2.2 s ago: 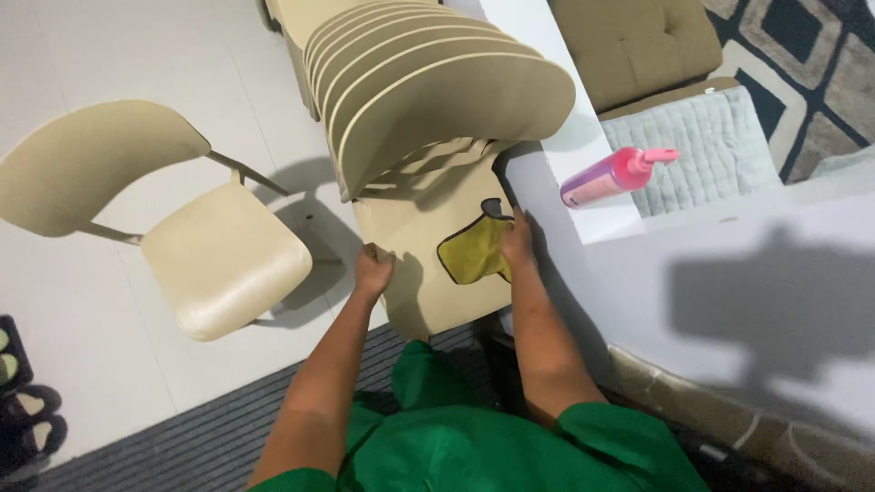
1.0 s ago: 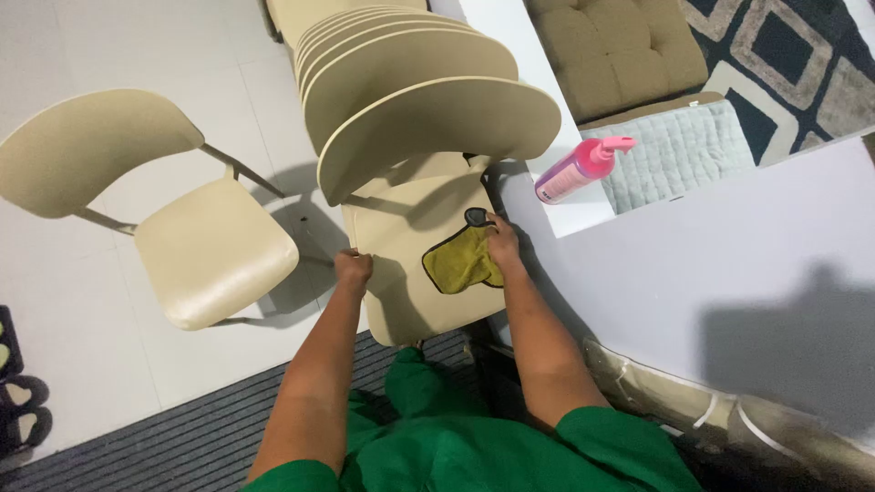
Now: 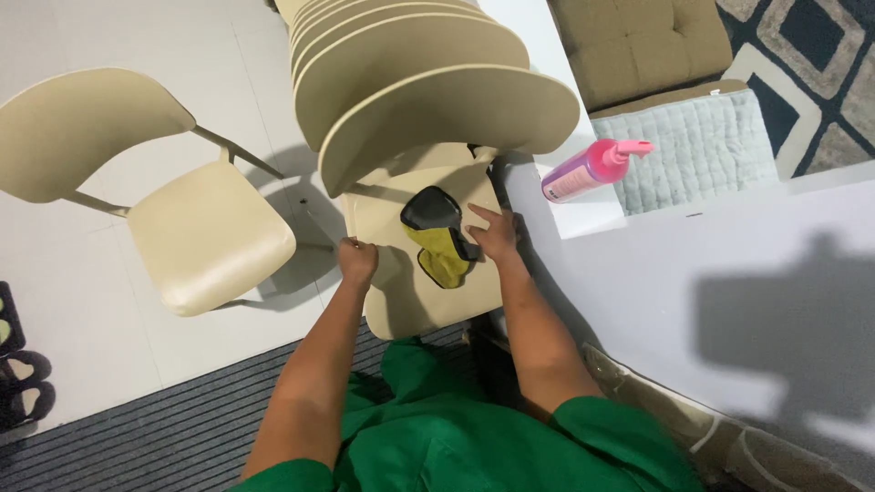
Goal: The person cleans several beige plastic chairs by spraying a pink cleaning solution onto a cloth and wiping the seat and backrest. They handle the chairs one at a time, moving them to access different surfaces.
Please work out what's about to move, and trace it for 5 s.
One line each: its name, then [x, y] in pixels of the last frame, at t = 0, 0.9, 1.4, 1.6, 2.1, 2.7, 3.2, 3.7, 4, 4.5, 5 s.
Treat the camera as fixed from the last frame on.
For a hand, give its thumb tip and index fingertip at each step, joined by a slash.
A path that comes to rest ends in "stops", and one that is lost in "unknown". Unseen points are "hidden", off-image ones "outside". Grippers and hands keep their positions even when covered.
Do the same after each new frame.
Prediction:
yellow and gray cloth: [437, 238] [437, 238] [437, 238] [437, 238] [437, 238] [437, 238] [437, 238] [437, 238] [437, 238] [245, 247] [295, 225]
beige plastic chair: [424, 195] [398, 272] [201, 422] [89, 460] [12, 393] [61, 196] [141, 181] [171, 187] [175, 186] [187, 195] [187, 195]
left hand: [368, 245]/[357, 240] [331, 339]/[311, 298] outside outside outside [56, 295]/[34, 277] [139, 260]/[129, 247] [163, 250]/[154, 242] [164, 245]/[157, 239] [212, 262]/[210, 254] [269, 244]/[273, 243]
right hand: [465, 230]/[471, 203] [445, 335]/[466, 309] outside outside [93, 472]/[100, 439] [121, 234]/[132, 218] [194, 196]/[194, 190] [223, 197]/[225, 196] [230, 195]/[232, 195] [216, 264]/[210, 258] [269, 256]/[270, 247]

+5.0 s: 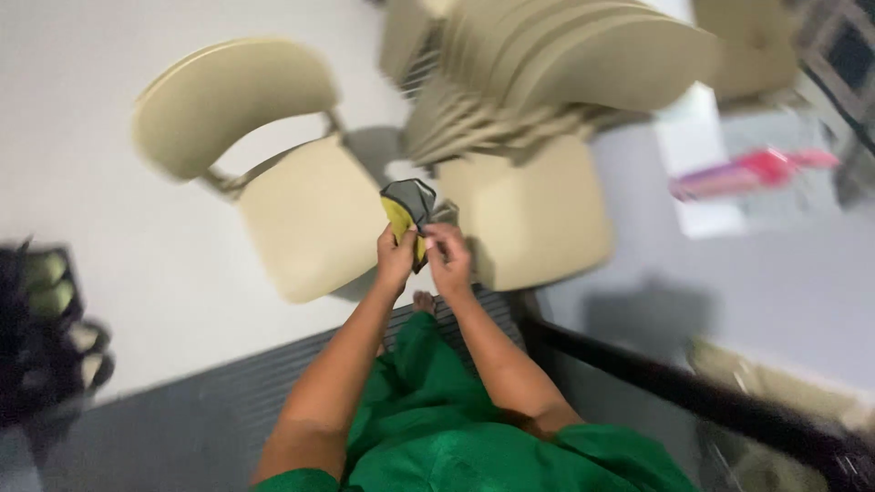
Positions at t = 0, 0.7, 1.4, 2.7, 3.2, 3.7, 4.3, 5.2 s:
yellow and gray cloth: [407, 212] [591, 196] [341, 229] [309, 291] [315, 302] [332, 294] [471, 189] [475, 221]
pink spray bottle: [745, 174] [726, 170] [380, 225] [354, 288] [374, 314] [399, 295] [520, 202] [544, 186]
left hand: [413, 229]/[414, 228] [634, 200]/[629, 200] [355, 232]/[360, 226] [293, 291]/[297, 286] [303, 304]/[305, 299] [334, 296]/[336, 292] [499, 209]/[500, 210] [479, 271]/[490, 252]
right hand: [429, 241]/[430, 232] [719, 158]/[813, 163] [373, 245]/[357, 173] [321, 298]/[301, 260] [347, 327]/[328, 293] [378, 301]/[375, 259] [516, 215]/[554, 174] [518, 230]/[491, 216]

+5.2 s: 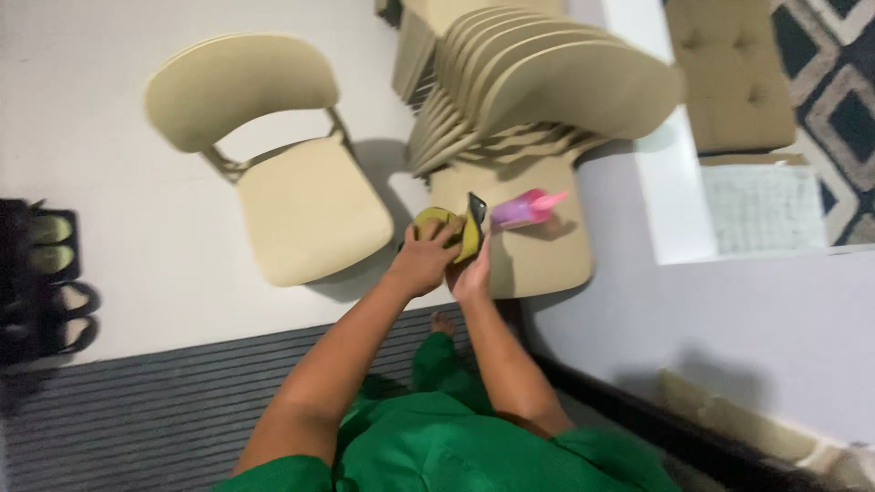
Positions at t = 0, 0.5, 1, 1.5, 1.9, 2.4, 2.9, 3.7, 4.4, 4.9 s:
yellow and gray cloth: [455, 230] [302, 235] [319, 185] [305, 171] [315, 175] [306, 189] [311, 228] [329, 243] [292, 266] [313, 265]
left hand: [441, 269]/[454, 252] [266, 242]/[257, 232] [264, 219]/[244, 208] [266, 214]/[238, 203] [265, 216]/[234, 205] [266, 219]/[235, 205] [253, 226]/[230, 208] [236, 231]/[235, 210] [229, 232]/[234, 209] [257, 224]/[239, 209]
right hand: [486, 236]/[463, 221] [308, 247]/[306, 229] [300, 197]/[300, 171] [284, 180]/[287, 153] [298, 186]/[296, 160] [296, 200]/[290, 174] [308, 244]/[297, 220] [312, 258]/[318, 230] [286, 288]/[276, 271] [310, 278]/[297, 261]

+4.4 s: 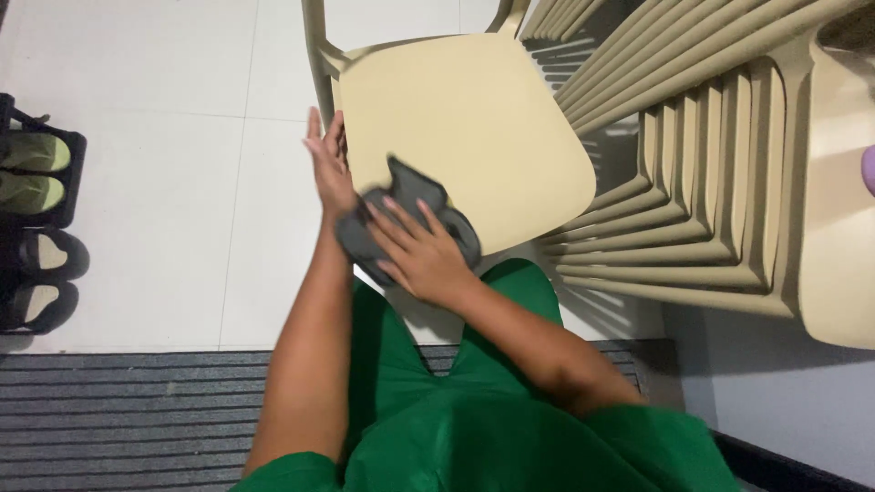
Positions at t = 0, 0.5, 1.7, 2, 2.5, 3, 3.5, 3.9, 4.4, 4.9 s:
yellow and gray cloth: [407, 225] [444, 230] [569, 175] [556, 180] [552, 167] [547, 128] [499, 141] [431, 172] [423, 145] [450, 118]
left hand: [305, 140]/[316, 108] [354, 138]/[327, 107] [525, 224]/[499, 162] [531, 222]/[499, 158] [522, 214]/[494, 156] [412, 141]/[362, 99] [376, 112]/[331, 90] [375, 113]/[328, 83] [377, 110]/[330, 77] [381, 113]/[335, 76]
right hand: [387, 268]/[376, 229] [433, 255]/[419, 217] [541, 183]/[562, 149] [530, 195]/[542, 159] [520, 160]/[540, 124] [495, 125]/[512, 81] [460, 129]/[465, 82] [390, 179]/[376, 129] [381, 141]/[373, 92] [407, 114]/[412, 65]

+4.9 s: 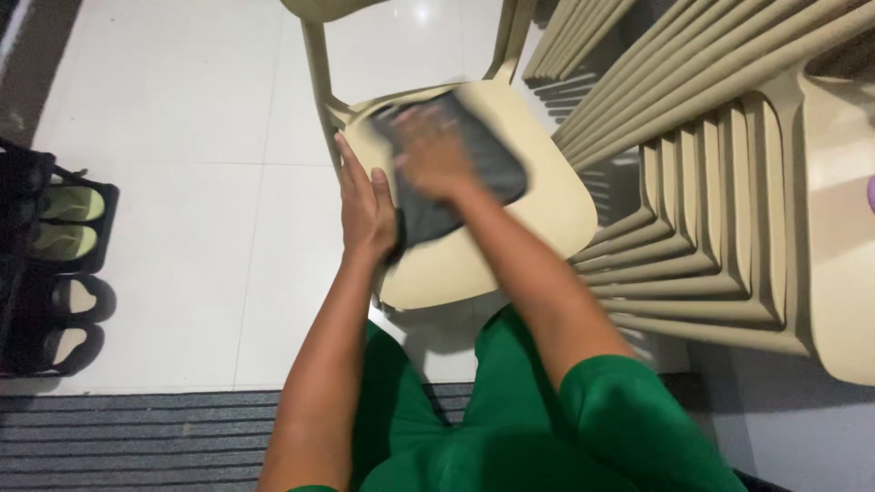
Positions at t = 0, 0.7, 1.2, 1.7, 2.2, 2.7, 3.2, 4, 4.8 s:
yellow and gray cloth: [446, 164] [435, 232] [529, 44] outside outside outside [553, 4] [357, 42] [439, 14]
beige plastic chair: [444, 139] [444, 139] [444, 139] [444, 139] [425, 128] [426, 141] [430, 143] [427, 143] [452, 134]
left hand: [376, 167]/[334, 136] [390, 177]/[350, 143] [368, 51]/[369, 14] outside outside outside outside outside outside
right hand: [405, 163]/[408, 119] [391, 215]/[380, 202] [613, 18]/outside outside outside outside outside/[548, 26] [328, 30]/[349, 46] outside/[412, 13]

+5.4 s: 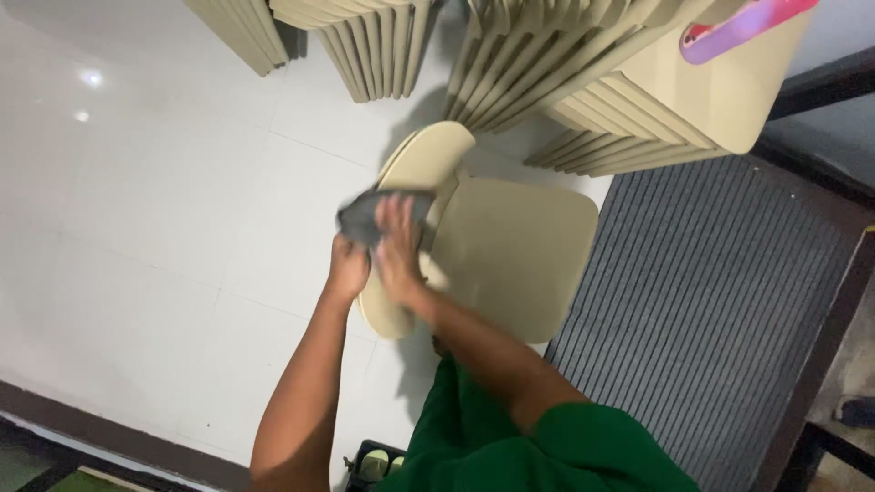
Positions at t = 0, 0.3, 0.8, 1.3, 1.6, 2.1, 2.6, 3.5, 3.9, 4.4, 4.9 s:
yellow and gray cloth: [383, 219] [437, 173] [441, 139] [532, 176] [647, 235] [769, 318] [775, 280] [680, 366] [677, 355] [650, 233] [666, 231]
beige plastic chair: [462, 243] [459, 245] [458, 237] [498, 259] [536, 280] [629, 307] [625, 284] [581, 276] [591, 273] [590, 270] [580, 276]
beige plastic chair: [395, 157] [386, 168] hidden hidden hidden [751, 254] [718, 214] [752, 266] [770, 266] [769, 257] [759, 288]
left hand: [374, 226]/[366, 199] [381, 231]/[369, 198] [380, 251]/[370, 199] [433, 230]/[443, 195] [521, 220]/[543, 187] [671, 292]/[683, 239] [617, 266]/[604, 232] [650, 213]/[686, 176] [719, 192]/[702, 197] [717, 173]/[683, 202] [676, 155]/[680, 185]
right hand: [387, 240]/[396, 203] [410, 185]/[434, 160] [446, 110]/[453, 116] [522, 158]/[544, 148] [658, 224]/[669, 215] [812, 310]/[793, 304] [776, 273]/[784, 262] [702, 384]/[704, 382] [677, 346]/[683, 370] [633, 244]/[676, 246] [673, 241]/[698, 225]

